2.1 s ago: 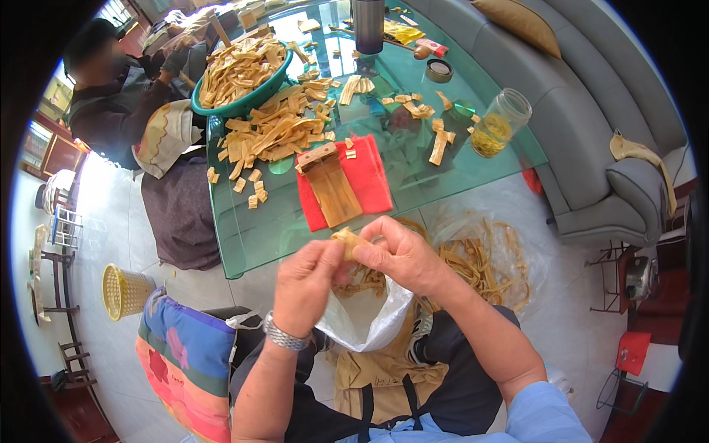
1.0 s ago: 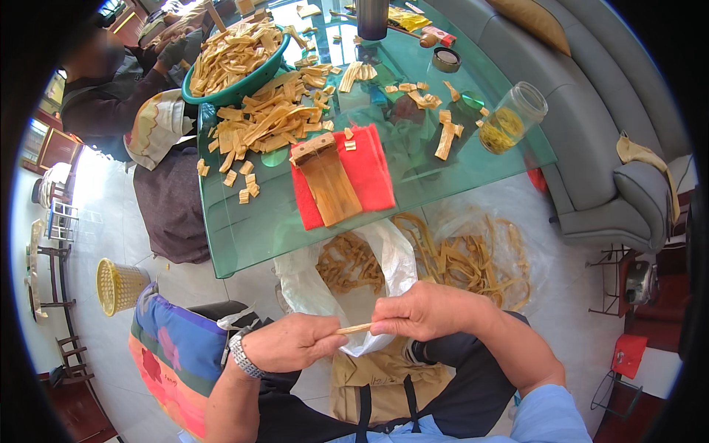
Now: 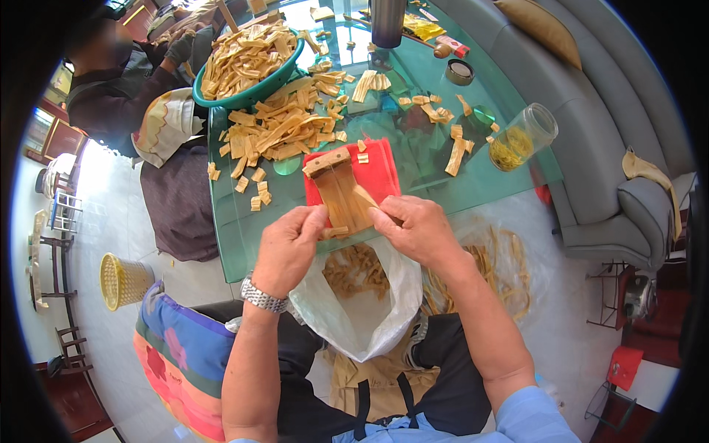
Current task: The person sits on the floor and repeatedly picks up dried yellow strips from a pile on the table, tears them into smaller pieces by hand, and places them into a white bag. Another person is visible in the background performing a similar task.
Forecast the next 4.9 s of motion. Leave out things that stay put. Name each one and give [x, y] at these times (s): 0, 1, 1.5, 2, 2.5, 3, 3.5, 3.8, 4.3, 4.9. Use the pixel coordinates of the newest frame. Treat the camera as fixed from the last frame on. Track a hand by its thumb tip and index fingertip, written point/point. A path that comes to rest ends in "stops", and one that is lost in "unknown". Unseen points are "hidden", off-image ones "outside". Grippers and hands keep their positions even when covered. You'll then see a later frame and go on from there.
dried yellow tofu-skin strip: [367, 199] [385, 252] [381, 266] [360, 263] [380, 270] [360, 265] [350, 269] [357, 316] [354, 253] [349, 191]
left hand: [321, 211]/[325, 221] [391, 271]/[403, 264] [361, 275]/[367, 265] [351, 267]/[354, 258] [365, 270]/[344, 266] [339, 260]/[341, 266] [335, 277]/[328, 245] [356, 294]/[345, 293] [340, 268]/[337, 274] [328, 201]/[326, 192]
right hand: [378, 215]/[384, 216] [376, 288]/[376, 270] [383, 244]/[377, 259] [353, 267]/[359, 265] [378, 233]/[375, 254] [369, 241]/[365, 261] [363, 273]/[367, 270] [356, 290]/[362, 281] [372, 252]/[367, 237] [379, 195]/[372, 183]

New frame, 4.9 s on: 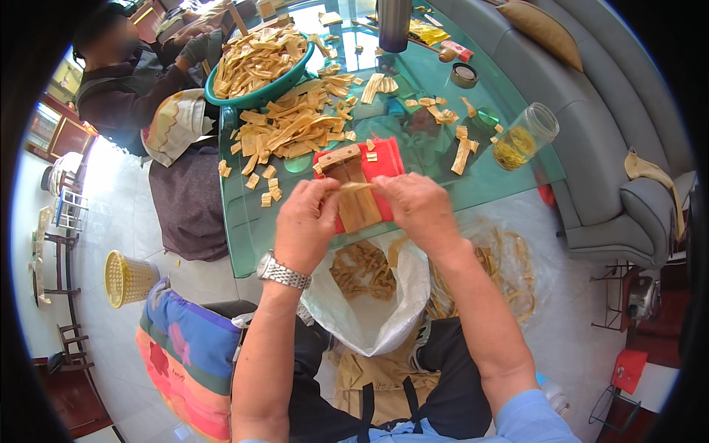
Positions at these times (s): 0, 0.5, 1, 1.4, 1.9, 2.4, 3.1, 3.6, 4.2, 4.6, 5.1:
dried yellow tofu-skin strip: [357, 187] [401, 183] [347, 240] [329, 283] [385, 260] [343, 307] [346, 318] [368, 290] [357, 291] [344, 275] [355, 260]
small yellow tofu-skin knot: hidden [314, 218] [325, 214] [327, 248] [314, 241] hidden hidden hidden hidden hidden hidden
left hand: [336, 197]/[334, 188] [299, 202]/[323, 198] [317, 211]/[340, 214] [312, 218]/[326, 232] [300, 214]/[322, 211] [344, 243]/[378, 251] [363, 262]/[380, 266] [377, 312]/[384, 320] [334, 290]/[350, 267] [339, 274]/[346, 259] [343, 261]/[340, 259]
right hand: [386, 191]/[379, 180] [382, 196]/[384, 201] [327, 250]/[327, 248] [325, 284]/[343, 274] [380, 226]/[345, 231] [353, 296]/[337, 290] [348, 346]/[331, 340] [368, 277]/[363, 273] [359, 270]/[353, 291] [345, 275]/[358, 276] [368, 260]/[350, 260]

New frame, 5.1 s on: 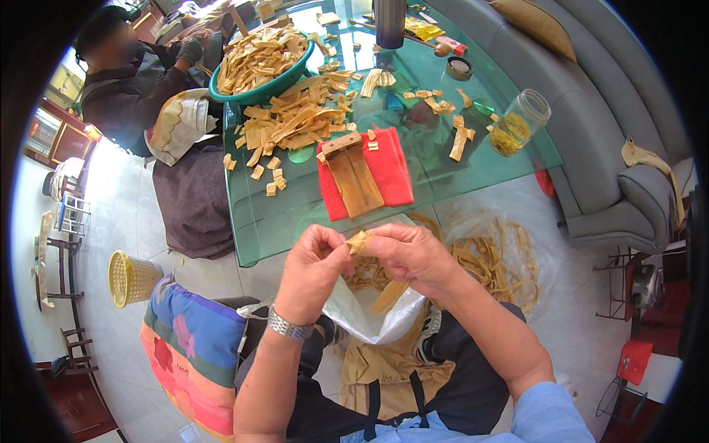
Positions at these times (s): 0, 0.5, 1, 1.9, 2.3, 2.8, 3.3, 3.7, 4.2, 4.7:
dried yellow tofu-skin strip: [359, 243] [354, 239] [336, 237] [366, 213] [375, 234] [379, 256] [377, 269] [372, 266] [338, 273] [355, 301]
left hand: [348, 244]/[344, 243] [336, 229]/[342, 238] [295, 218]/[305, 225] [319, 224]/[341, 218] [402, 297]/[402, 302] [393, 277]/[399, 286] [383, 267]/[393, 270] [383, 273]/[392, 297] [335, 251]/[360, 246] [349, 251]/[372, 248]
right hand: [372, 240]/[355, 243] [357, 249]/[356, 251] [359, 255]/[363, 256] [383, 225]/[378, 239] [374, 235]/[374, 248] [364, 235]/[362, 258] [364, 240]/[366, 254] [375, 245]/[368, 232] [381, 273]/[365, 245] [376, 324]/[361, 318]

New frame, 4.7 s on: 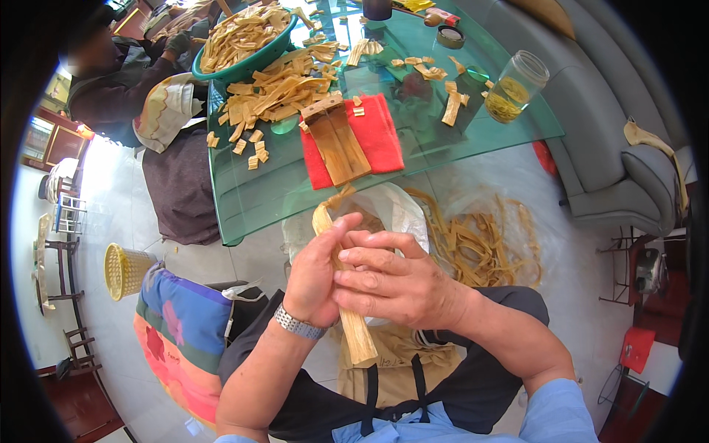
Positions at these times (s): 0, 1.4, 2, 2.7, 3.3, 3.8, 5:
dried yellow tofu-skin strip: [341, 277] [369, 261] [343, 232] [339, 212] [325, 214] [326, 238] [369, 148]
left hand: [334, 223]/[360, 219] [352, 256]/[354, 239] [337, 241]/[350, 212] [327, 214]/[335, 216] [280, 199]/[294, 203] [314, 215]/[315, 221] [320, 166]/[315, 159]
right hand: [364, 301]/[346, 294] [363, 238]/[367, 262] [355, 225]/[351, 225] [349, 223]/[346, 227] [358, 230]/[362, 226] [352, 258]/[354, 249] [386, 158]/[384, 149]

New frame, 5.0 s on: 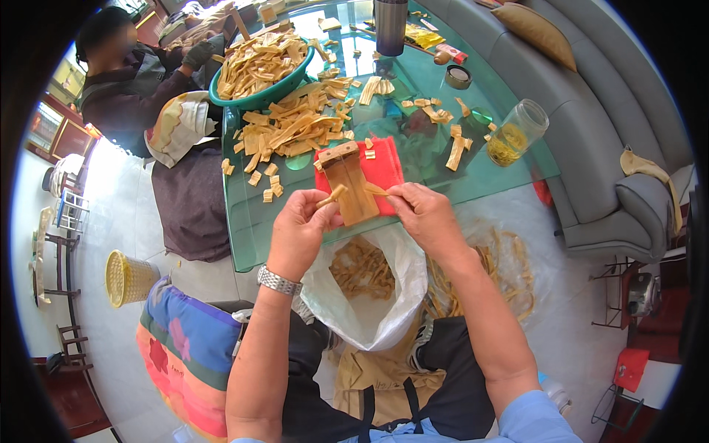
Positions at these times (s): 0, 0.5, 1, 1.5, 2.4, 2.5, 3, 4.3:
dried yellow tofu-skin strip: [378, 190] [360, 208] [352, 180] [377, 188] hidden hidden hidden hidden
small yellow tofu-skin knot: [330, 197] [329, 197] [311, 178] [288, 181] hidden hidden hidden hidden
left hand: [332, 206]/[328, 198] [338, 196]/[339, 199] [325, 176]/[323, 178] [300, 175]/[298, 175] [347, 249]/[348, 246] [344, 250]/[344, 246] [370, 394]/[378, 403] [485, 396]/[479, 381]
right hand: [392, 201]/[391, 192] [372, 212]/[367, 198] [378, 191]/[377, 176] [386, 201]/[383, 183] [420, 220]/[412, 219] [434, 216]/[425, 219] [472, 257]/[466, 259] [549, 242]/[533, 242]

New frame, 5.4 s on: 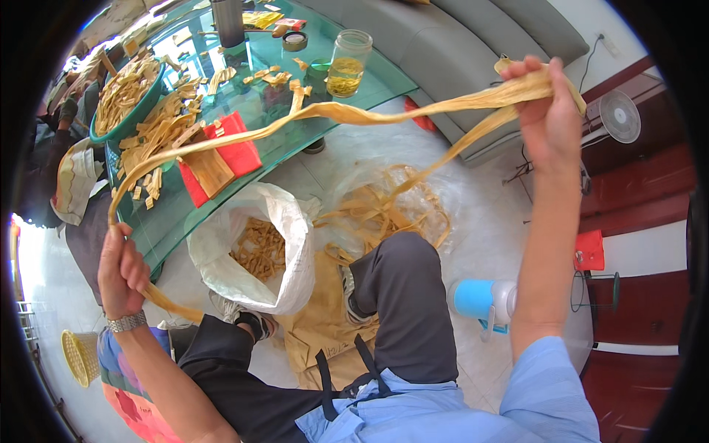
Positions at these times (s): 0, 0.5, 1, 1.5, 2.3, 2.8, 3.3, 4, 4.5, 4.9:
long yellow tofu-skin strip: [382, 116] [436, 134] [265, 245] [278, 222] [235, 225] [226, 219] [267, 210] [267, 222] [258, 218] [246, 211]
left hand: [112, 230]/[126, 229] [201, 250]/[219, 257] [264, 234]/[289, 234] [274, 232]/[292, 228] [222, 194]/[235, 180] [219, 198]/[228, 180] [268, 213]/[281, 203] [257, 233]/[257, 216] [252, 224]/[252, 212] [241, 213]/[246, 208]
right hand: [556, 65]/[525, 60] [503, 30]/[485, 36] [296, 237]/[251, 207] [299, 173]/[281, 159] [259, 255]/[239, 250] [254, 255]/[235, 249] [255, 230]/[246, 215] [263, 198]/[276, 215] [248, 224]/[264, 224] [253, 197]/[260, 206]

